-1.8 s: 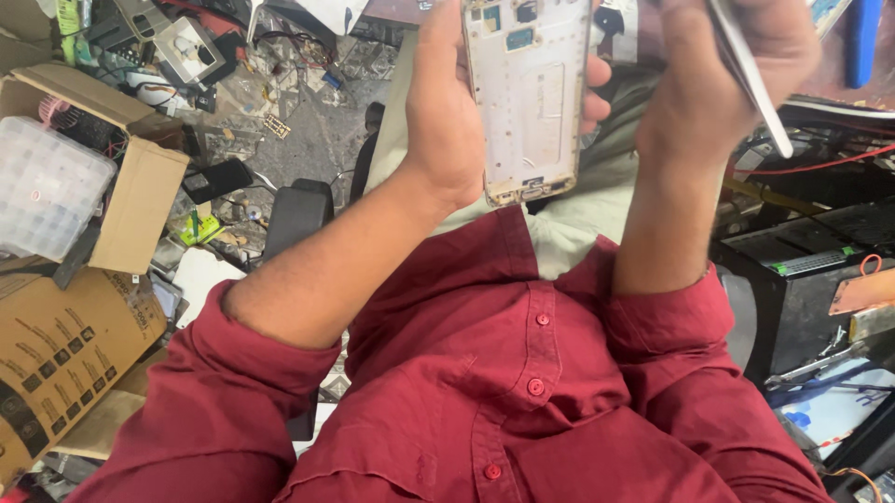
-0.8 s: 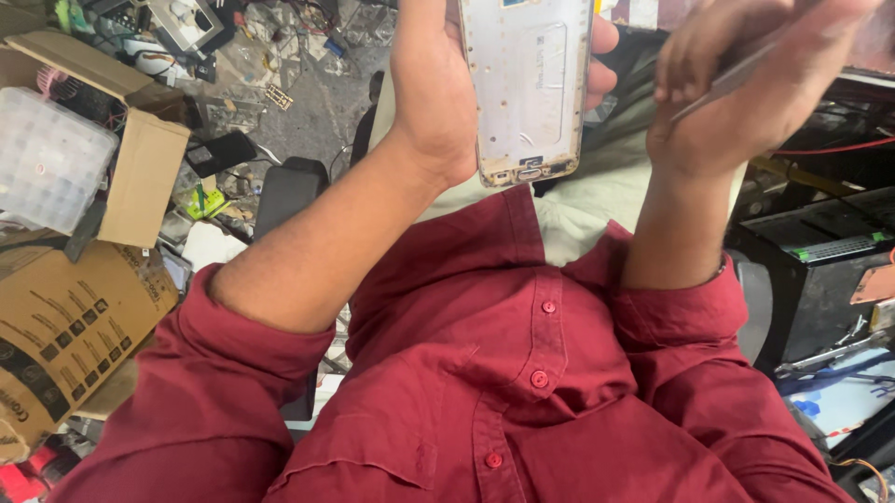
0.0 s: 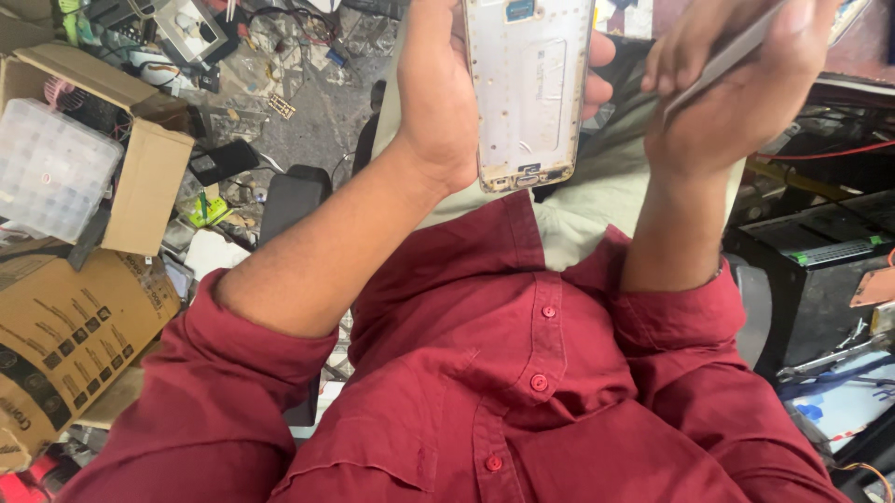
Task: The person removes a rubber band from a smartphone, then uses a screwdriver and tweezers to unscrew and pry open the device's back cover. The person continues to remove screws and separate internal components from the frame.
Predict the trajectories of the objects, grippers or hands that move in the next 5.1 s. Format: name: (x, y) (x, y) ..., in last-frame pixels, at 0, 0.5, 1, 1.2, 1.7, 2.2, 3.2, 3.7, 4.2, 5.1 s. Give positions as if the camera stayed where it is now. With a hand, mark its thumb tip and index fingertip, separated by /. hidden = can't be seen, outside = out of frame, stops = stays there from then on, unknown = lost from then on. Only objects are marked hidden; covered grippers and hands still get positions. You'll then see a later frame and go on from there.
gold smartphone frame: (529, 77) (540, 72) (549, 79) (547, 59) (595, 64) (595, 69) (640, 121) (573, 62) (623, 157) (616, 194)
curved metal tweezers: (734, 53) (843, 16) outside stops
left hand: outside/(580, 15) outside/(591, 6) outside/(599, 13) outside outside outside (559, 120)/(631, 62) (622, 138)/outside (650, 208)/(658, 93) (665, 221)/(657, 143)

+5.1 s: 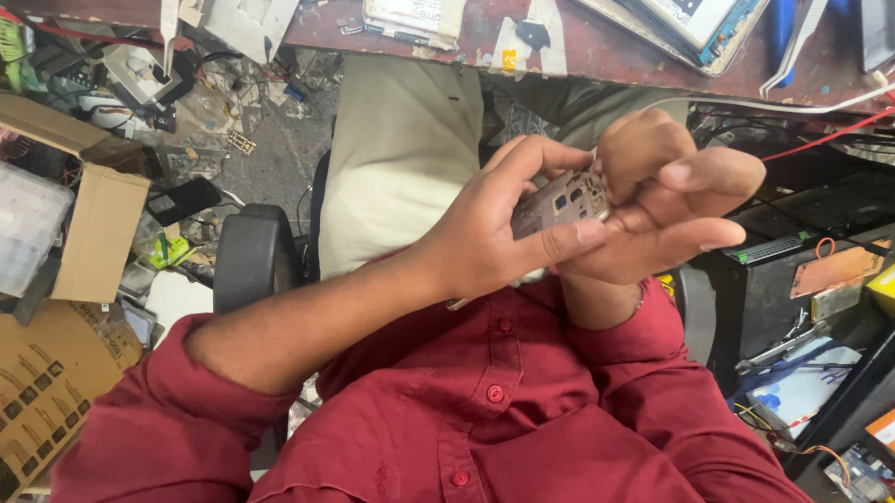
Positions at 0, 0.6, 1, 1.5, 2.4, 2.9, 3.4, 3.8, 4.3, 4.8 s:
gold smartphone frame: (545, 217) (534, 210) (562, 251) (506, 136) (516, 166) (521, 167) (508, 181) (492, 152) (526, 251) (539, 272)
left hand: (588, 239)/(579, 168) (565, 212)/(572, 150) (578, 302)/(590, 186) (551, 201)/(478, 81) (556, 227)/(462, 103) (559, 226)/(469, 104) (548, 234)/(454, 125) (524, 201)/(458, 79) (553, 241)/(535, 173) (554, 266)/(552, 192)
right hand: (735, 242)/(678, 165) (699, 214)/(632, 145) (753, 157)/(688, 127) (539, 208)/(509, 93) (532, 122)/(485, 113) (539, 128)/(498, 116) (521, 153)/(489, 134) (557, 224)/(501, 115) (588, 187)/(553, 193) (578, 191)/(559, 212)

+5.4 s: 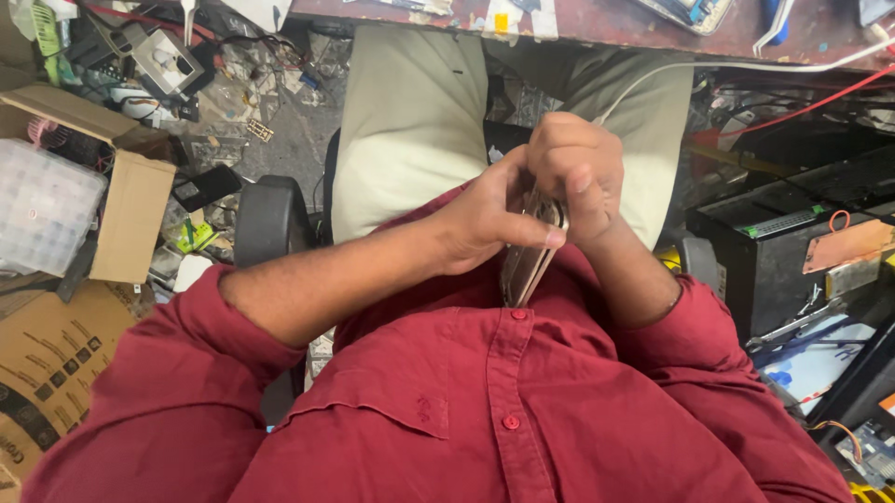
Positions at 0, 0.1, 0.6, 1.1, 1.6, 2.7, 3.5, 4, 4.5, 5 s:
gold smartphone frame: (533, 245) (535, 247) (536, 252) (541, 242) (524, 236) (501, 118) (545, 132) (551, 133) (564, 150) (605, 121)
left hand: (552, 238)/(564, 168) (549, 245)/(573, 164) (546, 250)/(578, 163) (562, 246)/(565, 170) (540, 197)/(554, 184) (553, 134)/(467, 62) (439, 66)/(504, 76) (438, 66)/(500, 80) (469, 100)/(517, 101) (545, 162)/(552, 104)
right hand: (574, 173)/(557, 190) (576, 184)/(561, 195) (563, 198)/(562, 203) (585, 165)/(579, 183) (581, 149)/(572, 178) (565, 144)/(523, 108) (612, 115)/(544, 90) (620, 117)/(549, 95) (612, 103)/(540, 100) (665, 99)/(604, 100)

